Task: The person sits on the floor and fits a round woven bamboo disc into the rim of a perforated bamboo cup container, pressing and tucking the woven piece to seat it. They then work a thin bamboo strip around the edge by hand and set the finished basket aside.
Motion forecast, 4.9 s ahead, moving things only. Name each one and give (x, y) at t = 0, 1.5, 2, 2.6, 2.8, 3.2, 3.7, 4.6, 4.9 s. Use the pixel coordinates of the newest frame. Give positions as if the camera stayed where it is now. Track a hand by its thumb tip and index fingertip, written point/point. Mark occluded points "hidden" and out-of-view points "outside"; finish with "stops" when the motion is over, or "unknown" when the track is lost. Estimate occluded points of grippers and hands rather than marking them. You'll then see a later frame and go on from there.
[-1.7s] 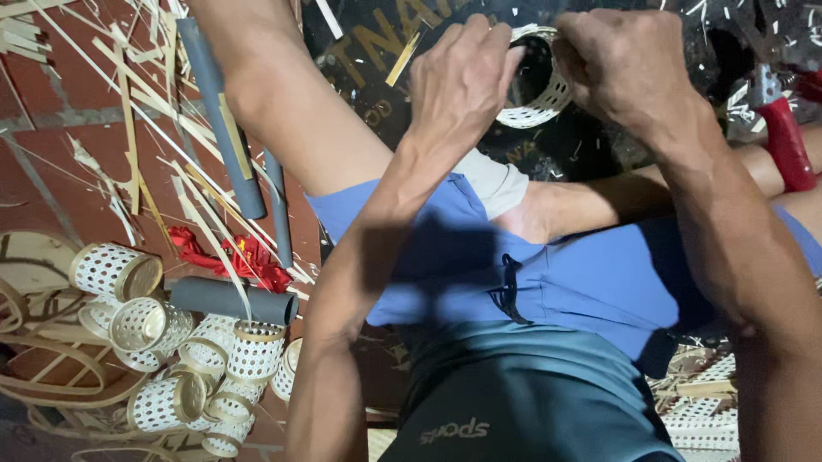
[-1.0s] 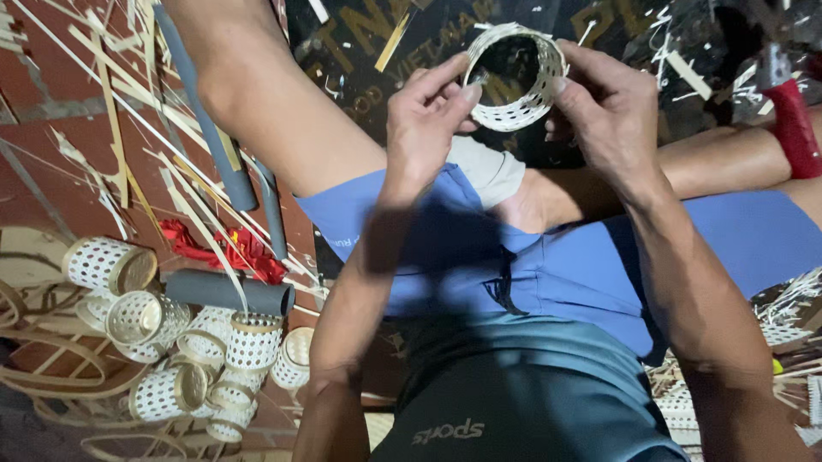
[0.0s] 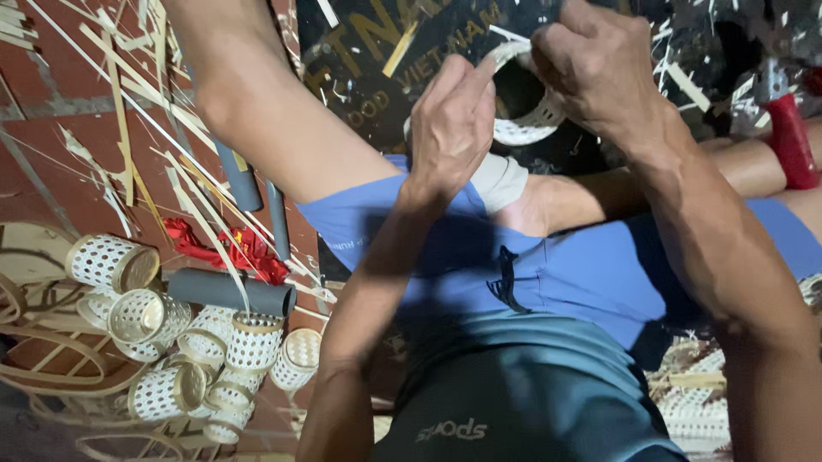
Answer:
perforated bamboo cup: (524, 96) (526, 96) (521, 86) (520, 84) (522, 88) (522, 89) (522, 94) (534, 84) (535, 82)
round woven bamboo disc: hidden hidden hidden hidden outside (526, 96) (524, 104) (534, 90) (535, 85)
left hand: (489, 87)/(497, 55) (497, 156)/(501, 137) (498, 154)/(506, 141) (477, 119)/(475, 85) (479, 98)/(471, 63) (478, 91)/(480, 64) (475, 92)/(482, 67) (502, 120)/(483, 67) (506, 120)/(484, 60)
right hand: (531, 60)/(550, 54) (560, 141)/(550, 128) (532, 61)/(542, 58) unknown

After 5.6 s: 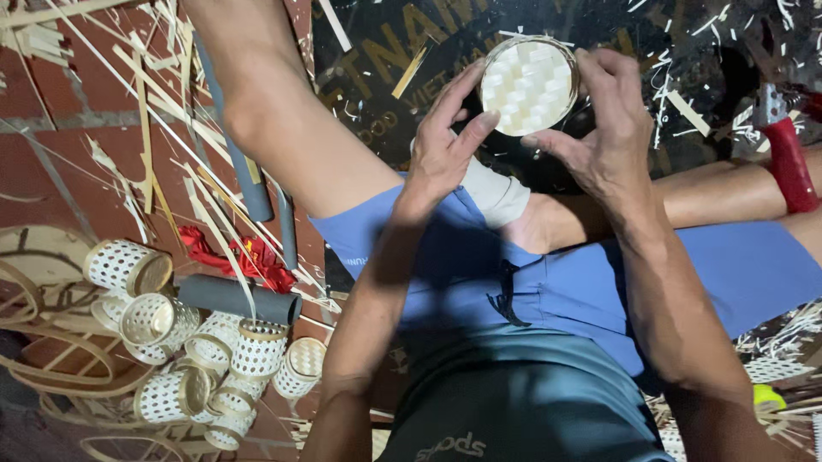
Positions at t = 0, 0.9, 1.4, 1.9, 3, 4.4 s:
perforated bamboo cup: (530, 85) (526, 85) (531, 84) (530, 99) (535, 94) (531, 104)
round woven bamboo disc: (527, 87) (526, 85) (528, 84) (532, 100) (534, 97) (531, 111)
left hand: (493, 120)/(476, 66) (508, 119)/(483, 53) (510, 115)/(486, 56) (517, 92)/(502, 51) (533, 58)/(539, 22) (484, 116)/(483, 92)
right hand: (523, 142)/(579, 55) (529, 128)/(566, 59) (536, 116)/(566, 58) (547, 98)/(559, 55) (560, 55)/(554, 30) (579, 100)/(576, 87)

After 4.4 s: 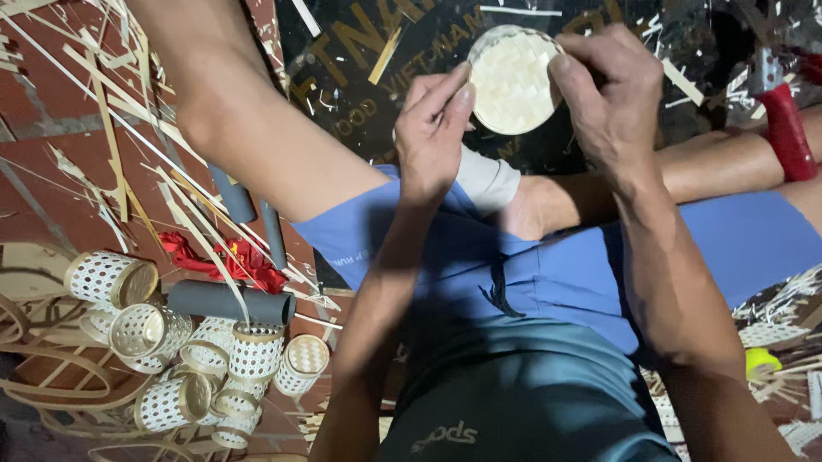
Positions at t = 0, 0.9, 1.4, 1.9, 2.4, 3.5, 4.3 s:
perforated bamboo cup: (515, 77) (524, 121) (549, 42) (549, 29) (572, 34) (579, 35) (613, 35)
left hand: (467, 93)/(464, 67) (504, 165)/(500, 149) (518, 90)/(525, 82) (506, 87)/(504, 59) (518, 80)/(533, 71) (541, 85)/(552, 76) (560, 76)/(576, 61)
right hand: (566, 69)/(562, 55) (557, 149)/(577, 137) (560, 92)/(581, 85) (567, 74)/(590, 62) (569, 88)/(580, 82) (594, 83)/(607, 84) (610, 82)/(624, 84)

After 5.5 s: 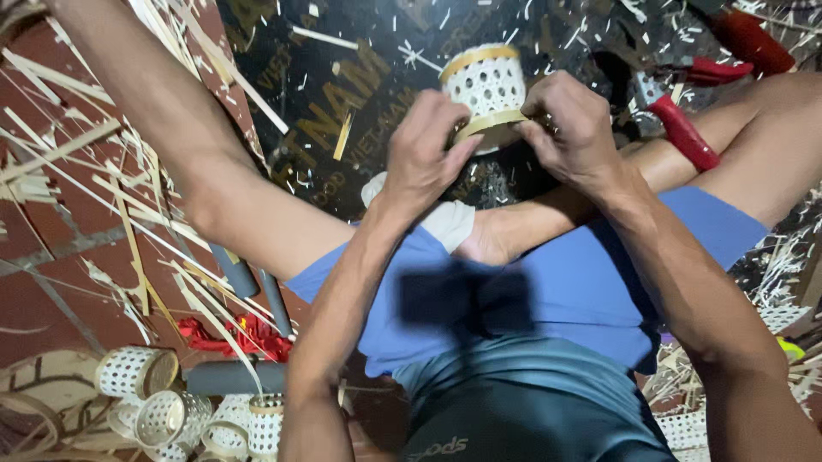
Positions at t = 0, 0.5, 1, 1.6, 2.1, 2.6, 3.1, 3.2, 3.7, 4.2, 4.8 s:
perforated bamboo cup: (488, 95) (443, 107) (438, 99) stops
round woven bamboo disc: (496, 136) (443, 110) (439, 102) stops
thin bamboo strip: hidden hidden (508, 23) (541, 95) (358, 178) (348, 150) (341, 142) (342, 142) (335, 137) (399, 188) (464, 136)
red-handled pruning shears: (661, 105) (661, 105) (661, 105) (661, 105) (651, 86) (641, 66) (547, 192) (550, 193) (623, 85) (647, 97) (647, 97)
left hand: (467, 134)/(462, 118) (418, 116)/(403, 106) (419, 80)/(426, 60) (438, 189)/(444, 177) (478, 154)/(485, 139) (468, 144)/(475, 127) (466, 153)/(464, 135) (466, 155)/(464, 139) (355, 204)/(359, 192) (173, 254)/(206, 257) (419, 218)/(415, 207)

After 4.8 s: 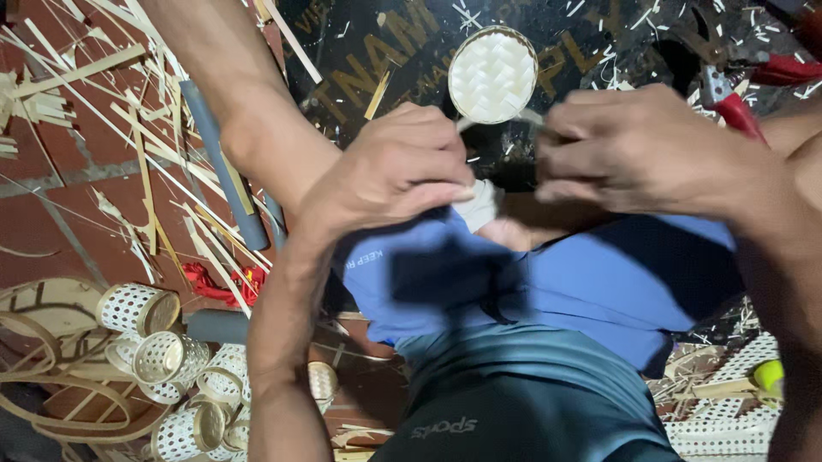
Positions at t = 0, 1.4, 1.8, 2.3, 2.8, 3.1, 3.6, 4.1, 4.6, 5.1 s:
perforated bamboo cup: (493, 74) (493, 60) (490, 59) (490, 55) (489, 57) (491, 65) (489, 80) (490, 74) (491, 73) (492, 61)
round woven bamboo disc: (493, 77) (492, 61) (489, 60) (490, 57) (488, 57) (490, 64) (489, 78) (490, 73) (491, 71) (492, 60)
thin bamboo strip: (520, 115) (493, 29) (488, 34) (490, 27) (487, 29) (534, 58) hidden hidden hidden hidden
left hand: (459, 198)/(457, 185) (487, 124)/(487, 119) (478, 134)/(478, 129) (485, 122)/(487, 111) (501, 141)/(492, 124) (494, 136)/(498, 113) (478, 133)/(493, 114) (476, 129)/(492, 102) (480, 113)/(490, 91) (499, 99)/(497, 64)
right hand: (568, 192)/(557, 172) (509, 121)/(511, 109) (533, 115)/(512, 109) (527, 116)/(516, 104) (543, 118)/(517, 101) (540, 118)/(515, 103) (550, 130)/(521, 113) (525, 123)/(521, 107) (511, 111)/(526, 106) (515, 99)/(529, 101)

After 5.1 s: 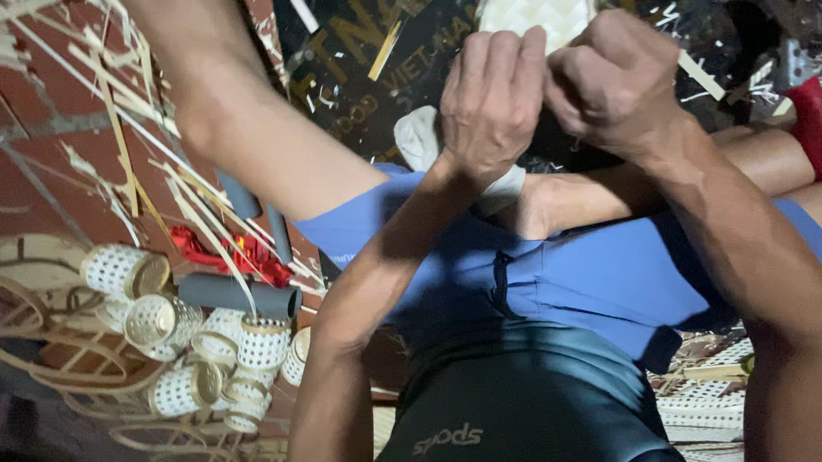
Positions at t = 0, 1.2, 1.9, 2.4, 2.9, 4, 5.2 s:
perforated bamboo cup: (533, 18) (526, 36) (528, 43) (526, 45) (529, 53) stops
round woven bamboo disc: (533, 17) (527, 35) (528, 41) (526, 42) (529, 50) stops
left hand: (532, 65)/(536, 21) (510, 93)/(534, 57) (519, 94)/(542, 79) (518, 93)/(539, 73) (511, 94)/(540, 69) (527, 97)/(537, 75) (521, 100)/(534, 84)
right hand: (550, 64)/(567, 69) (537, 83)/(548, 93) (544, 97)/(554, 87) (546, 88)/(554, 78) (539, 92)/(566, 67) (550, 93)/(552, 88) (548, 95)/(551, 94)

